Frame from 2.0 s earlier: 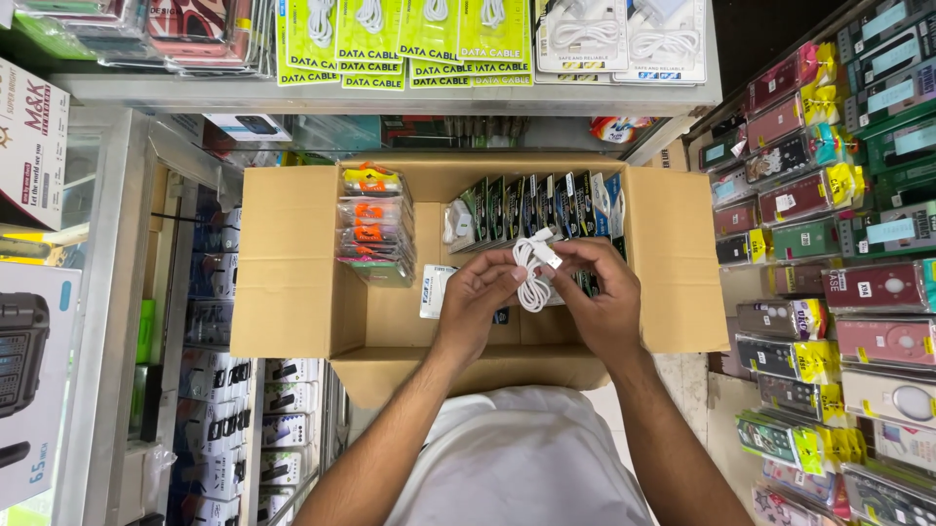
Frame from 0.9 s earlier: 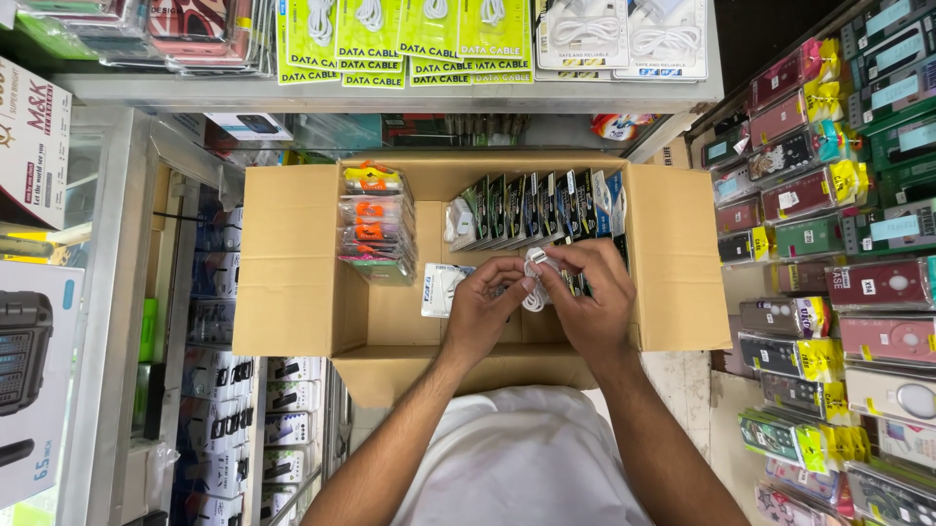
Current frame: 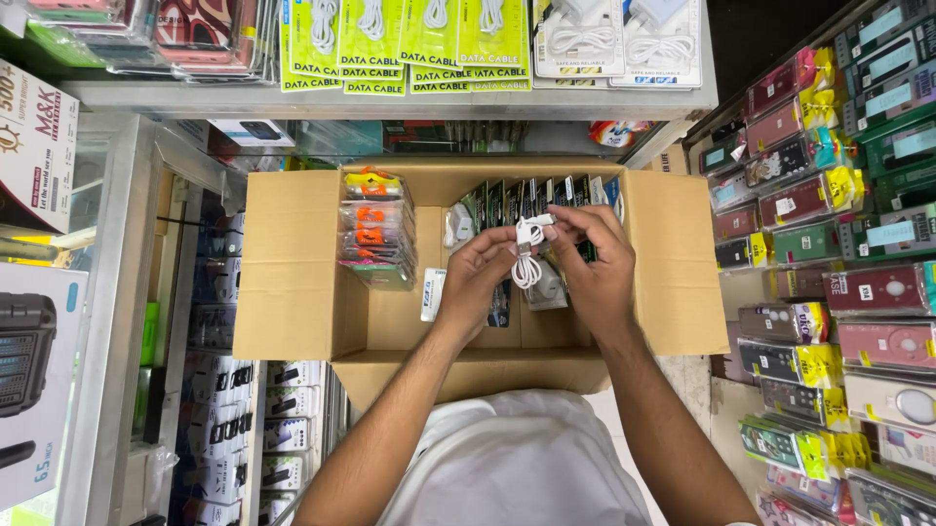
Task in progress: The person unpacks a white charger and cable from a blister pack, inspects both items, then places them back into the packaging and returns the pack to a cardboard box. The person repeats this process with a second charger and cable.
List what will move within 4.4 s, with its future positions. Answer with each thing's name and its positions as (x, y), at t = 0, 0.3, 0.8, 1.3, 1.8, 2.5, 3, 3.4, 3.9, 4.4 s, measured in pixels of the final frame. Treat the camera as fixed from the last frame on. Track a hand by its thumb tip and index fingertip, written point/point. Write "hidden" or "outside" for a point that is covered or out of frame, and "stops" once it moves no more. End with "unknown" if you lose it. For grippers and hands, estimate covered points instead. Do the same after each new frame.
white coiled USB cable: (528, 254) (522, 253) (519, 254) (520, 261) (521, 265) (524, 257) (526, 255) (531, 255) (529, 263) (531, 282)
left hand: (513, 248)/(524, 235) (513, 246)/(526, 230) (511, 245)/(528, 237) (512, 258)/(533, 248) (513, 262)/(539, 257) (513, 256)/(515, 243) (521, 261)/(515, 247) (528, 269)/(521, 254) (515, 258)/(529, 247) (524, 278)/(535, 273)
right hand: (548, 233)/(551, 209) (538, 226)/(542, 207) (527, 237)/(542, 221) (534, 225)/(538, 220) (549, 223)/(534, 222) (556, 252)/(560, 238) (550, 255)/(556, 238) (562, 246)/(567, 223) (555, 255)/(547, 235) (550, 260)/(540, 247)

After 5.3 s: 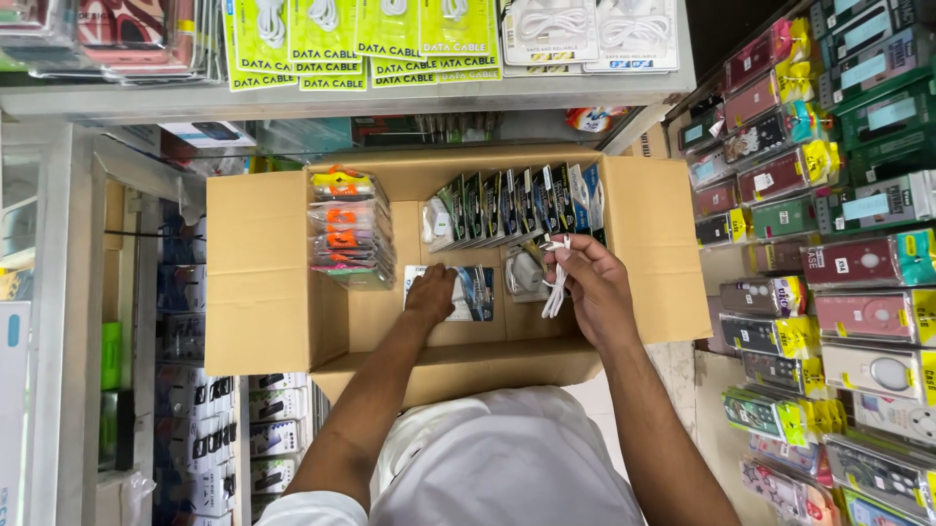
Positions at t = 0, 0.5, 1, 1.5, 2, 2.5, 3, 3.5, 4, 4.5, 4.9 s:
white coiled USB cable: (557, 282) (553, 283) (530, 291) (534, 292) (538, 302) (540, 297) (543, 280) (556, 282) (550, 276) (546, 245) (553, 245)
white wall charger: hidden (454, 274) (467, 281) (475, 284) (483, 287) (506, 275) (496, 266) (503, 276) (498, 267) stops
left hand: (450, 309)/(452, 276) (465, 294)/(452, 260) (469, 301)/(455, 258) (480, 301)/(473, 267) (484, 309)/(494, 272) (514, 309)/(507, 247) (487, 281)/(480, 250) (496, 300)/(495, 254) (498, 295)/(483, 232) (495, 295)/(477, 233) (492, 302)/(477, 236)
right hand: (564, 252)/(557, 243) (559, 250)/(551, 244) (523, 282)/(524, 263) (519, 294)/(524, 279) (522, 300)/(524, 285) (546, 278)/(544, 264) (538, 287)/(540, 250) (525, 286)/(520, 258) (512, 297)/(527, 248) (564, 260)/(574, 216) (574, 236)/(549, 223)

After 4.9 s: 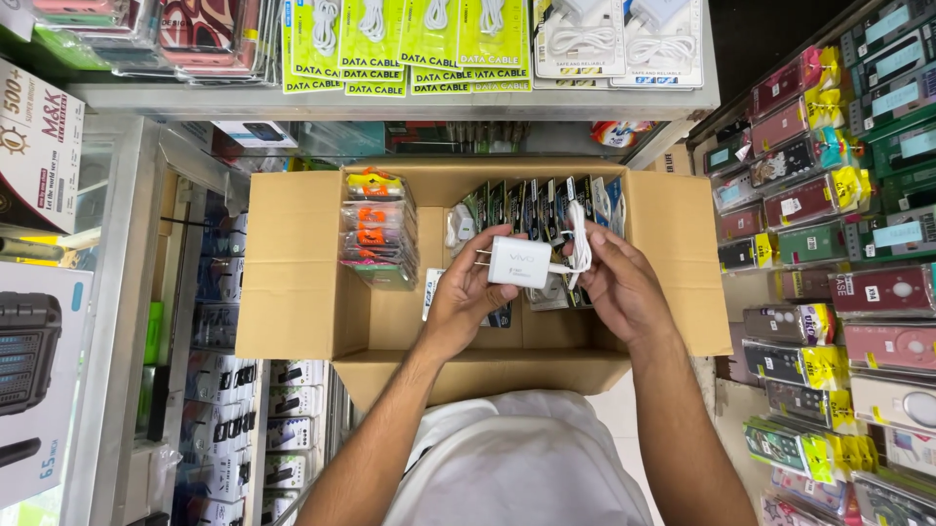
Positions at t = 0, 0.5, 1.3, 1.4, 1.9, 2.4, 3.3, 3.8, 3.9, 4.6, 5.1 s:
white coiled USB cable: (579, 244) (587, 239) (593, 241) (592, 244) (580, 261) (573, 270) (565, 292) (519, 290) (516, 291) (505, 285) (502, 286)
white wall charger: (519, 262) (518, 260) (505, 249) (504, 246) (493, 240) (497, 240) (539, 265) (549, 280) (549, 279) (549, 275) (542, 263)
left hand: (517, 291)/(507, 228) (518, 291)/(502, 227) (499, 268)/(489, 227) (493, 264)/(484, 228) (484, 247)/(471, 216) (493, 266)/(469, 205) (541, 293)/(531, 236) (542, 305)/(552, 248) (543, 307)/(556, 249) (536, 306)/(546, 250) (537, 290)/(534, 248)
right hand: (600, 236)/(576, 224) (598, 235)/(588, 218) (595, 245)/(598, 228) (591, 252)/(598, 232) (579, 281)/(591, 259) (579, 290)/(586, 273) (545, 301)/(549, 269) (544, 302)/(559, 240) (547, 304)/(566, 234) (539, 296)/(557, 245) (535, 285)/(553, 234)

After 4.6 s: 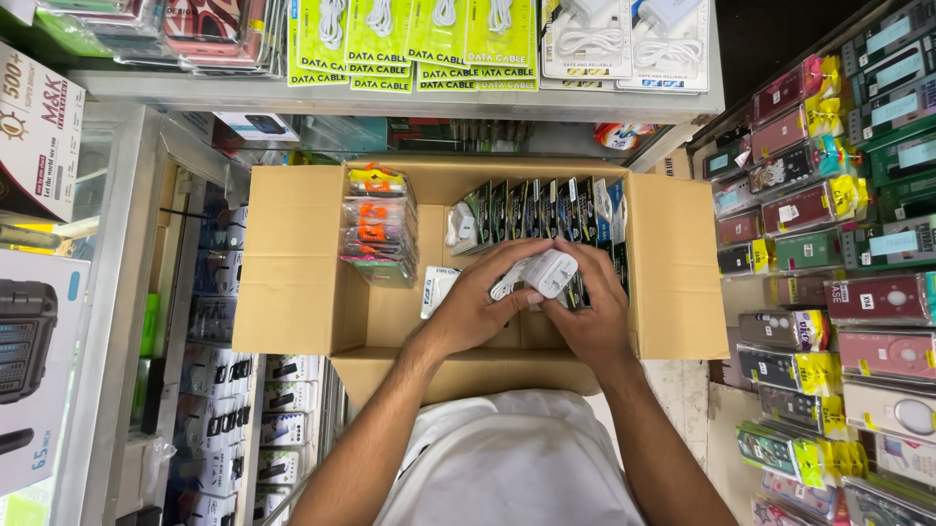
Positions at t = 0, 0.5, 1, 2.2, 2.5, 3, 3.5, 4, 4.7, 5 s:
white coiled USB cable: (507, 281) (504, 282) (509, 296) (547, 275) (557, 270) (557, 271) (541, 297) (533, 295) (542, 287) (544, 287)
white wall charger: (551, 272) (545, 259) (506, 253) (514, 252) (520, 256) (522, 261) (513, 250) (512, 246) (472, 240) (485, 258)
left hand: (538, 302)/(549, 246) (539, 287)/(538, 244) (489, 245)/(507, 216) (491, 269)/(505, 217) (511, 283)/(509, 225) (509, 290)/(506, 233) (483, 247)/(517, 215) (478, 234)/(519, 217) (443, 224)/(483, 207) (457, 239)/(500, 224)
right hand: (541, 293)/(560, 242) (537, 282)/(556, 231) (543, 275)/(544, 241) (538, 280)/(545, 264) (552, 275)/(555, 261) (555, 275)/(559, 263) (522, 284)/(536, 285) (518, 283)/(530, 285) (576, 257)/(560, 259) (585, 261)/(571, 262)

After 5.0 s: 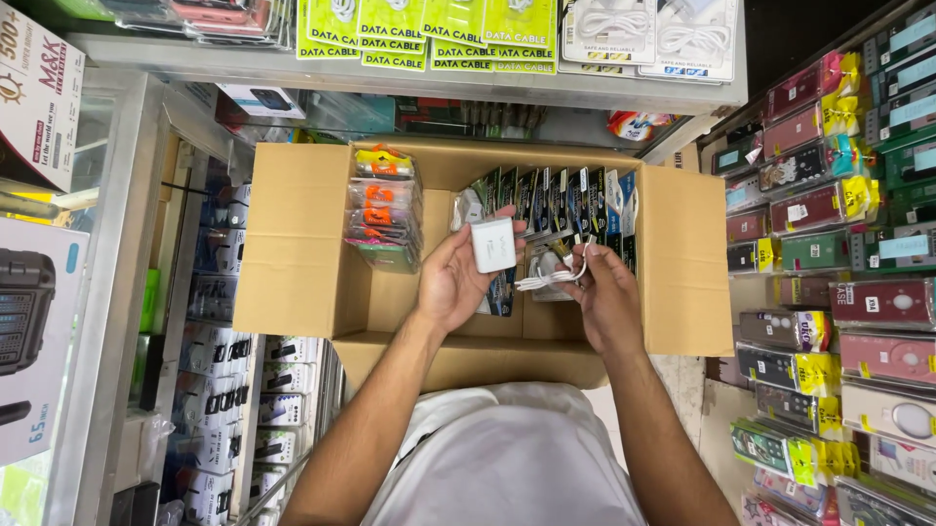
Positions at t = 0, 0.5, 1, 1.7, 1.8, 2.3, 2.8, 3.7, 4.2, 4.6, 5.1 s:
white coiled USB cable: (553, 276) (561, 273) (570, 255) (536, 262) (535, 265) hidden hidden (497, 321) stops
white wall charger: (493, 244) (454, 249) (450, 244) (445, 235) (438, 230) (473, 232) (500, 233) (490, 226) (540, 251) (550, 256) (548, 247)
clear plastic blister tray: hidden hidden hidden (472, 253) (476, 256) (495, 289) (514, 290) (552, 271) stops
left hand: (465, 224)/(510, 210) (467, 261)/(458, 251) (453, 270)/(436, 250) (451, 244)/(448, 221) (443, 244)/(443, 216) (480, 256)/(491, 222) (500, 261)/(518, 230) (465, 204)/(514, 188) (544, 283)/(558, 224) (539, 290)/(573, 244) (543, 276)/(559, 209)
right hand: (595, 252)/(580, 252) (606, 255)/(592, 258) (611, 250)/(596, 254) (561, 258)/(555, 265) (544, 263)/(539, 270) (504, 292)/(510, 294) (550, 250)/(503, 266) (598, 257)/(548, 254) (597, 255)/(551, 255) (597, 257)/(548, 260) (600, 255)/(548, 252)

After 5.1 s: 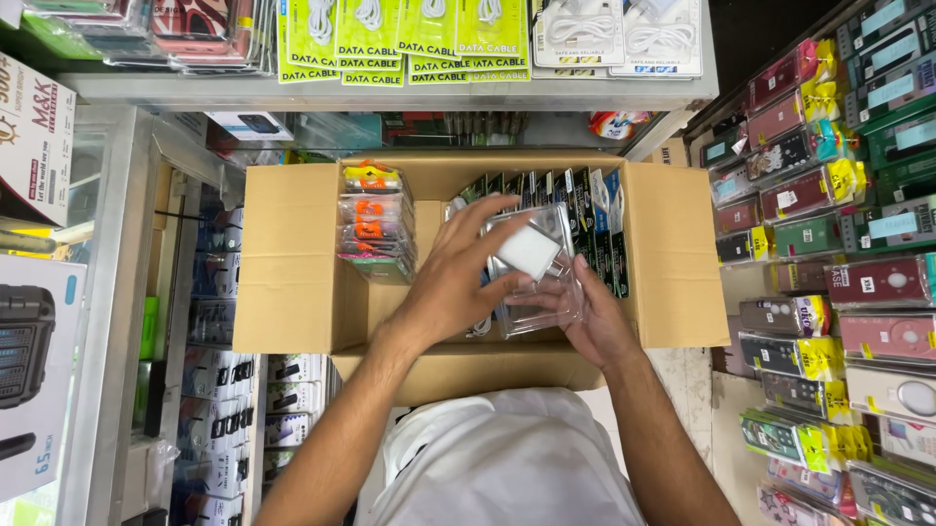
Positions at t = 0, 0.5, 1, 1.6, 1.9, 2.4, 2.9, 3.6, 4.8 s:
white coiled USB cable: (480, 326) hidden hidden (479, 321) (477, 324) (469, 285) (405, 277) (442, 271) (547, 292)
white wall charger: (528, 251) (514, 256) (536, 271) (566, 254) (572, 255) (569, 250) (531, 233) stops
clear plastic blister tray: (535, 273) (518, 277) (532, 294) (562, 275) (567, 275) (565, 270) (527, 251) (532, 253) (538, 252)
left hand: (523, 280)/(532, 213) (503, 268)/(508, 253) (528, 283)/(528, 251) (487, 295)/(477, 294) (493, 314)/(472, 309) (477, 296)/(462, 304) (395, 286)/(406, 273) (417, 277)/(435, 256) (537, 315)/(540, 278)
right hand: (582, 255)/(532, 256) (566, 264)/(523, 258) (548, 274)/(538, 260) (589, 258)/(575, 250) (597, 259)/(581, 247) (590, 258)/(576, 243) (550, 244)/(538, 225) (555, 246)/(542, 223) (561, 243)/(547, 225)

